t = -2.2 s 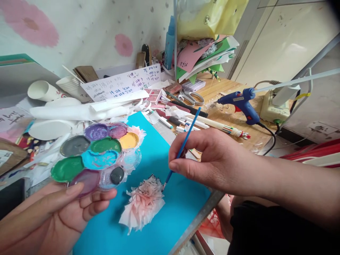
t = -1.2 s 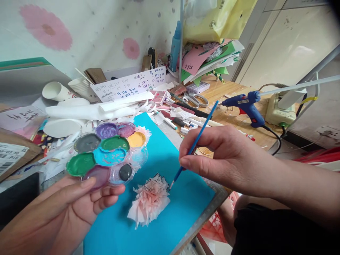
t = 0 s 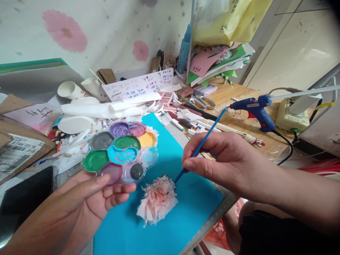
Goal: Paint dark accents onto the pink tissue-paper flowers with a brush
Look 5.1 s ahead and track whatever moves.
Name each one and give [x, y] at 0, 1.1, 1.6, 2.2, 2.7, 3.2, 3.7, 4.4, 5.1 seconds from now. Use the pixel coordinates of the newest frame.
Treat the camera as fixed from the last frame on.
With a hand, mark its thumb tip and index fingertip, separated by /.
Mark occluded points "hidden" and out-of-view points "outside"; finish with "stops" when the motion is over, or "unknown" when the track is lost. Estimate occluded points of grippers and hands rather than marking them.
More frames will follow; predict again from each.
flower-shaped paint palette: [122, 151] [127, 156] [123, 157] stops
thin blue paintbrush: [199, 147] [193, 141] [180, 142] [185, 150] [188, 151] [193, 150] [189, 147] [192, 149] [195, 149]
left hand: [122, 176]/[114, 168] [124, 179]/[120, 177] [119, 176]/[119, 174] [120, 176]/[115, 171] [121, 175]/[113, 177] [125, 174]/[116, 174] [125, 176]/[113, 178] [123, 176]/[111, 181] [124, 177]/[111, 183]
right hand: [183, 164]/[187, 167] [166, 158]/[172, 157] [174, 143]/[176, 146] [171, 162]/[178, 159] [175, 162]/[181, 164] [180, 160]/[186, 163] [169, 163]/[177, 163] [171, 167]/[179, 169] [176, 167]/[180, 171]

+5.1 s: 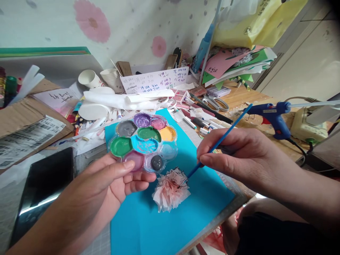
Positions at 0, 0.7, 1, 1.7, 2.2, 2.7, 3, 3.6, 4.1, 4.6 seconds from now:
left hand: [146, 161]/[132, 166] [144, 161]/[133, 162] [146, 161]/[130, 166] [145, 161]/[127, 167] [145, 161]/[129, 166] [146, 161]/[126, 168] [148, 161]/[135, 160] [144, 162]/[134, 159] [142, 161]/[135, 157] [141, 161]/[136, 156]
right hand: [197, 158]/[200, 163] [198, 159]/[199, 163] [197, 161]/[199, 166] [195, 163]/[199, 168] [196, 164]/[199, 168] [200, 162]/[203, 166] [202, 161]/[205, 164] [205, 162]/[207, 165] [205, 160]/[207, 164] [206, 159]/[209, 164]

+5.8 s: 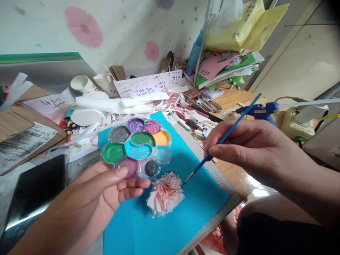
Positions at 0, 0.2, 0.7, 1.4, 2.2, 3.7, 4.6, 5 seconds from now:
flower-shaped paint palette: [139, 149] [138, 149] [145, 157] [140, 152] stops
thin blue paintbrush: [221, 140] [221, 137] [211, 142] [220, 153] [209, 152] [212, 154] [214, 151] [215, 148]
left hand: [135, 166]/[131, 161] [136, 165]/[131, 165] [141, 175]/[142, 174] [138, 170]/[132, 170] [141, 169]/[119, 177] [138, 169]/[112, 185] [141, 167]/[118, 181] [140, 167]/[122, 179]
right hand: [205, 153]/[209, 156] [206, 147]/[212, 149] [190, 154]/[194, 152] [205, 161]/[210, 159] [191, 167]/[197, 167] [196, 168]/[199, 170] [194, 166]/[198, 168] [193, 163]/[199, 164]

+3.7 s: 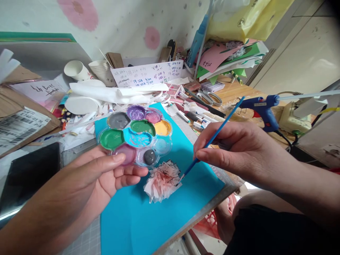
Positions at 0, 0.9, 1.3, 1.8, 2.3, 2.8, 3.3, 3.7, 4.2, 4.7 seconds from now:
thin blue paintbrush: [210, 141] [213, 138] [214, 135] [213, 136] [210, 140] [210, 142] [214, 140] [208, 141] [210, 140] [212, 141]
left hand: [135, 154]/[107, 170] [137, 153]/[114, 167] [136, 152]/[118, 165] [138, 155]/[125, 157] [138, 152]/[118, 164] [138, 155]/[119, 163] [138, 155]/[111, 169] [137, 154]/[118, 164] [140, 154]/[118, 163] [141, 155]/[116, 166]
right hand: [193, 154]/[197, 157] [192, 153]/[196, 155] [191, 149]/[197, 151] [191, 152]/[196, 154] [192, 157]/[195, 158] [190, 161]/[194, 163] [194, 155]/[197, 160] [189, 158]/[193, 161] stops

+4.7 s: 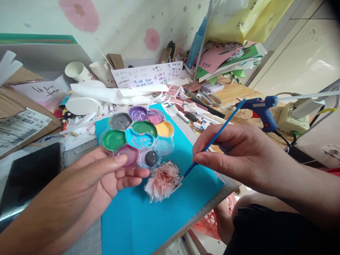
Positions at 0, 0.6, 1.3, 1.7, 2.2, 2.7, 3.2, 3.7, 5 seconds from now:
thin blue paintbrush: [212, 141] [206, 145] [214, 141] [214, 141] [208, 146] [206, 148] [208, 145] [213, 141] [214, 142]
left hand: [142, 155]/[118, 166] [137, 156]/[111, 169] [138, 153]/[115, 166] [141, 152]/[129, 155] [140, 156]/[114, 167] [136, 157]/[116, 165] [138, 154]/[125, 159] [136, 156]/[130, 155] [135, 155]/[128, 157]
right hand: [191, 156]/[195, 159] [187, 162]/[192, 166] [195, 155]/[199, 159] [196, 156]/[201, 157] [193, 160]/[197, 162] [193, 158]/[196, 162] [196, 156]/[200, 158] [196, 151]/[200, 155] [199, 155]/[201, 159]

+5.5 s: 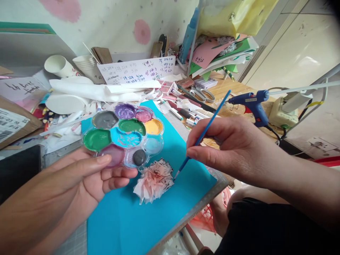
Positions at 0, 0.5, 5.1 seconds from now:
flower-shaped paint palette: [125, 135] [131, 143] [122, 136]
thin blue paintbrush: [202, 135] [204, 125] hidden
left hand: [115, 164]/[112, 152] [126, 162]/[130, 156] [119, 150]/[121, 152]
right hand: [188, 153]/[191, 155] [169, 149]/[176, 144] unknown

